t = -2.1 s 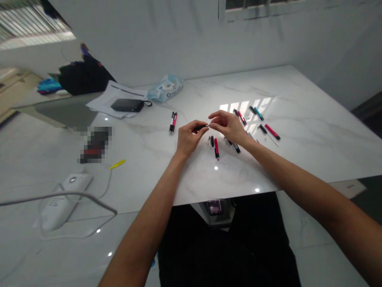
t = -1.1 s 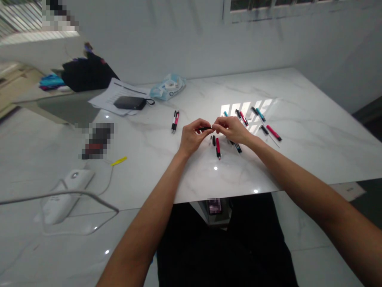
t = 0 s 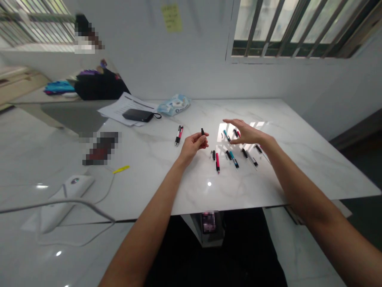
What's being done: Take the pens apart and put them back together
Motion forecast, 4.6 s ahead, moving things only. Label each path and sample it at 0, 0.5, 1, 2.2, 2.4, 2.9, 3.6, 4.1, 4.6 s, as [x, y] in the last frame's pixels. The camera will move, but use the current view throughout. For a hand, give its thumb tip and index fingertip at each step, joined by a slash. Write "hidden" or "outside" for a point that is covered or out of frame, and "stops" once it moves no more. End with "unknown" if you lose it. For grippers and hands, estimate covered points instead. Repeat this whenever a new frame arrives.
teal pen barrel with black grip: [227, 136] [226, 133] [205, 142] [199, 139] [200, 139] [201, 140] [207, 143] [210, 143] [207, 142]
black pen top section: [203, 132] [201, 132] [200, 134] [196, 133] [197, 133] [198, 133] [205, 137] [209, 138] [205, 135]
left hand: [208, 136]/[207, 136] [206, 136]/[205, 136] [208, 138]/[206, 138] [203, 134]/[202, 133] [204, 134]/[202, 133] [204, 135]/[202, 134] [211, 140]/[210, 138] [214, 142]/[213, 141] [211, 139]/[210, 137]
right hand: [231, 142]/[223, 121] [230, 140]/[220, 125] [211, 148]/[204, 129] [220, 135]/[217, 136] [224, 131]/[221, 131] [228, 134]/[225, 134] [218, 131]/[214, 129] [210, 134]/[211, 134] [224, 134]/[225, 135]

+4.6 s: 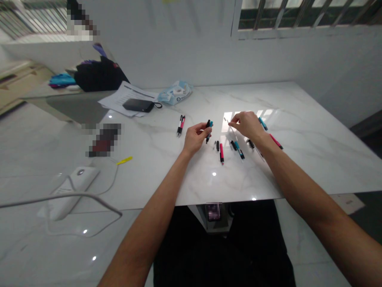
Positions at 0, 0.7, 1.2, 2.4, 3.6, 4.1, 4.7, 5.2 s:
teal pen barrel with black grip: [209, 132] [207, 133] [207, 132] [202, 128] [204, 145] [204, 146] [205, 147] [210, 153]
black pen top section: [208, 124] [206, 125] [207, 125] [198, 122] [207, 134] [206, 135] [208, 137] [213, 142]
thin pen ink refill: [227, 121] [227, 127] [220, 116] [198, 113] [217, 129] [216, 130] [216, 133] [222, 140]
left hand: [214, 128]/[212, 126] [211, 129]/[210, 127] [212, 130]/[211, 127] [205, 125]/[204, 122] [209, 141]/[211, 136] [209, 142]/[211, 137] [210, 142]/[213, 138] [214, 151]/[219, 139]
right hand: [228, 123]/[229, 125] [234, 127]/[233, 128] [223, 120]/[221, 116] [217, 123]/[213, 121] [223, 125]/[222, 123] [223, 122]/[224, 118] [219, 131]/[218, 125] [214, 141]/[212, 140]

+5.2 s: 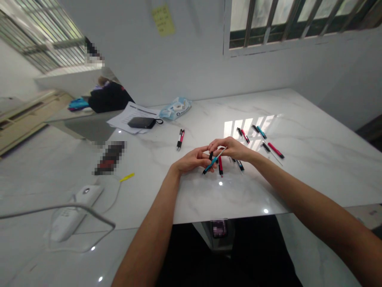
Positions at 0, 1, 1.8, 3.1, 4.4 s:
teal pen barrel with black grip: [209, 166] [203, 153] [203, 150] [208, 147] [209, 148]
black pen top section: [211, 155] [224, 131] [223, 134] [217, 140] [218, 143]
thin pen ink refill: [220, 153] [214, 139] [213, 141] hidden hidden
left hand: [212, 165]/[218, 151] [207, 150]/[210, 144] [208, 150]/[210, 144] [212, 148]/[213, 142] [213, 149]/[215, 143]
right hand: [212, 155]/[211, 154] [224, 133]/[224, 125] [223, 136]/[224, 130] [218, 141]/[219, 139] [219, 142]/[224, 144]

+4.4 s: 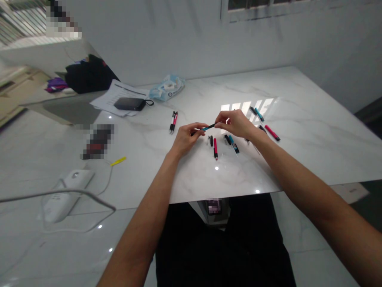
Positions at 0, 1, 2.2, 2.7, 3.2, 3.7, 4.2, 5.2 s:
teal pen barrel with black grip: [202, 131] [202, 130] [203, 129] [199, 130] [201, 120] [198, 125] [196, 125] [177, 121]
black pen top section: [211, 126] [211, 126] [212, 125] [208, 126] [211, 115] [207, 123] [203, 127] hidden
left hand: [206, 132]/[208, 126] [207, 132]/[209, 126] [203, 126]/[204, 124] [200, 123]/[202, 123] [200, 122]/[197, 121] [189, 125]/[189, 121] [174, 130]/[179, 124] [171, 122]/[173, 118]
right hand: [213, 124]/[218, 127] [212, 123]/[217, 126] [209, 128]/[214, 127] [205, 129]/[210, 127] [214, 112]/[213, 112] [211, 121]/[212, 120] [209, 129]/[209, 132] [180, 133]/[179, 135]

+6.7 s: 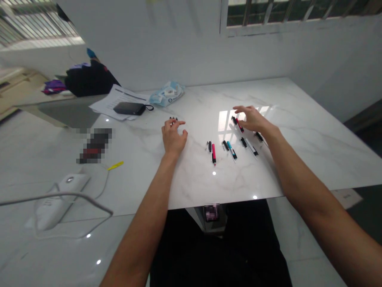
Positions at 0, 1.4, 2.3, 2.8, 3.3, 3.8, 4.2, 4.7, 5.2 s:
black pen top section: [234, 120] [234, 120] [236, 114] [210, 121] [198, 117] [204, 122] [206, 124] [206, 126] [207, 129]
left hand: [183, 131]/[185, 123] [186, 133]/[188, 125] [191, 132]/[194, 126] [214, 121]/[209, 115] [203, 121]/[202, 118] [208, 126]/[208, 118] [210, 128]/[210, 119] [212, 130]/[213, 121] [214, 132]/[215, 124]
right hand: [240, 122]/[232, 109] [237, 124]/[232, 114] [235, 119]/[231, 108] [210, 129]/[205, 112] [224, 125]/[224, 120] [219, 117]/[214, 118] [211, 123]/[212, 123] [212, 126]/[214, 128] [214, 128]/[217, 133]

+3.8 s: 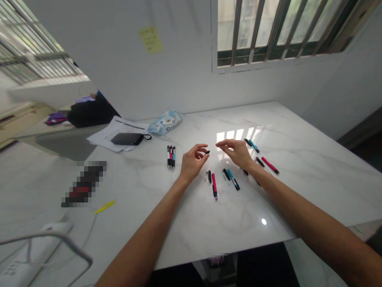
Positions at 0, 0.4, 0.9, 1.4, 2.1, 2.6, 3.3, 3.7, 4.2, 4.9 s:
black pen top section: [205, 153] [207, 155] [208, 157] [210, 159] [198, 147] [192, 151] [208, 151] [204, 146] stops
red pen barrel with black grip: [240, 150] [240, 150] [240, 150] [240, 150] [240, 150] [240, 151] [211, 157] stops
left hand: [209, 155]/[208, 146] [211, 157]/[211, 148] [213, 159]/[214, 150] [215, 161]/[216, 152] [201, 144]/[199, 145] [195, 143]/[190, 147] [213, 150]/[212, 147] [209, 147]/[207, 145] stops
right hand: [219, 145]/[215, 146] [212, 153]/[213, 152] [214, 156]/[215, 156] [215, 157]/[219, 161] [231, 144]/[229, 139] [245, 157]/[233, 143] [213, 166]/[204, 143] [211, 162]/[212, 165] unknown

